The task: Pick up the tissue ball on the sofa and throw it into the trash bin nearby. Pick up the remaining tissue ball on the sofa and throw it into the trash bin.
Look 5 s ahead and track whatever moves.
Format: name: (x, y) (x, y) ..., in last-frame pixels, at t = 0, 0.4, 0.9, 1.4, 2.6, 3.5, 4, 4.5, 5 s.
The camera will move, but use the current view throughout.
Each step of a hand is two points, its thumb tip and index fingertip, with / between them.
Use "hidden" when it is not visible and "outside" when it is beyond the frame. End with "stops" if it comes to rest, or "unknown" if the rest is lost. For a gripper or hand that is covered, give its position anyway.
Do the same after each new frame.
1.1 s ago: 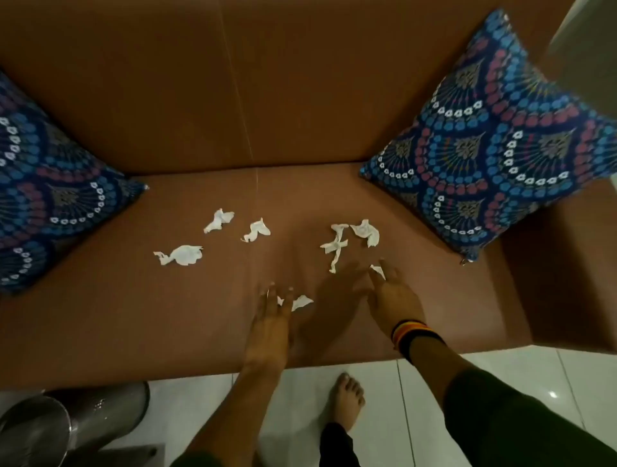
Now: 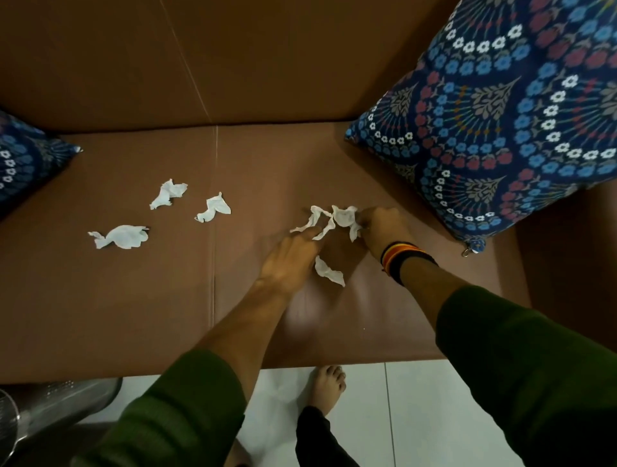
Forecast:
small white tissue piece: (330, 272) (331, 293) (310, 310) (65, 374) hidden hidden hidden hidden hidden
crumpled white tissue: (346, 219) (360, 247) (350, 300) (63, 371) hidden hidden hidden hidden hidden
long twisted white tissue: (310, 221) (310, 221) (310, 221) (310, 221) (310, 221) (286, 243) (182, 224) (89, 326) outside
crumpled white tissue: (169, 194) (169, 194) (169, 194) (169, 194) (169, 194) (169, 194) (161, 199) (89, 307) outside
white tissue wad with tail: (123, 237) (123, 237) (123, 237) (123, 237) (123, 237) (123, 237) (127, 234) (37, 335) outside
left hand: (299, 253)/(312, 248) (301, 282)/(315, 259) (293, 297)/(299, 291) (34, 394)/(50, 393) outside (204, 228)/(222, 198) (104, 250)/(100, 205) (0, 355)/(18, 339) outside
right hand: (366, 229)/(359, 225) (363, 264)/(371, 242) (358, 305)/(358, 307) (121, 366)/(124, 367) outside (288, 236)/(288, 223) (172, 199)/(167, 187) (82, 310)/(78, 310) outside

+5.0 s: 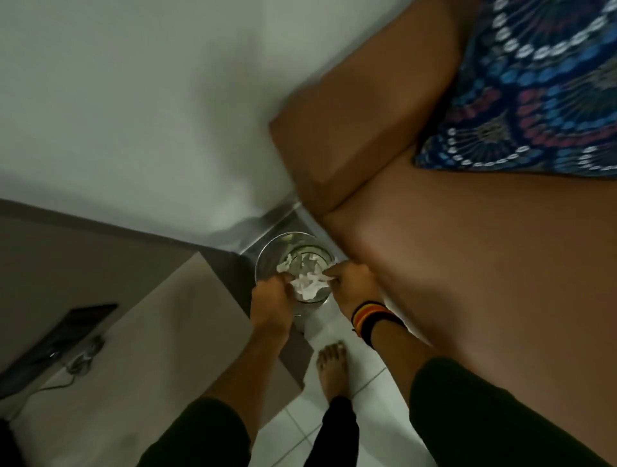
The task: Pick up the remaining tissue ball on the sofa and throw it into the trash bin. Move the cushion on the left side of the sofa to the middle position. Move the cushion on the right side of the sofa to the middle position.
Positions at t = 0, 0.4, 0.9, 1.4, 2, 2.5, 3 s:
blue patterned cushion: (535, 91) (535, 91) (535, 91) (560, 49) outside outside outside
left hand: (287, 282)/(289, 282) (284, 285)/(286, 272) (473, 149)/(449, 110) outside/(548, 21) outside outside outside
right hand: (337, 280)/(327, 276) (323, 287)/(311, 265) (576, 157)/outside outside outside outside unknown

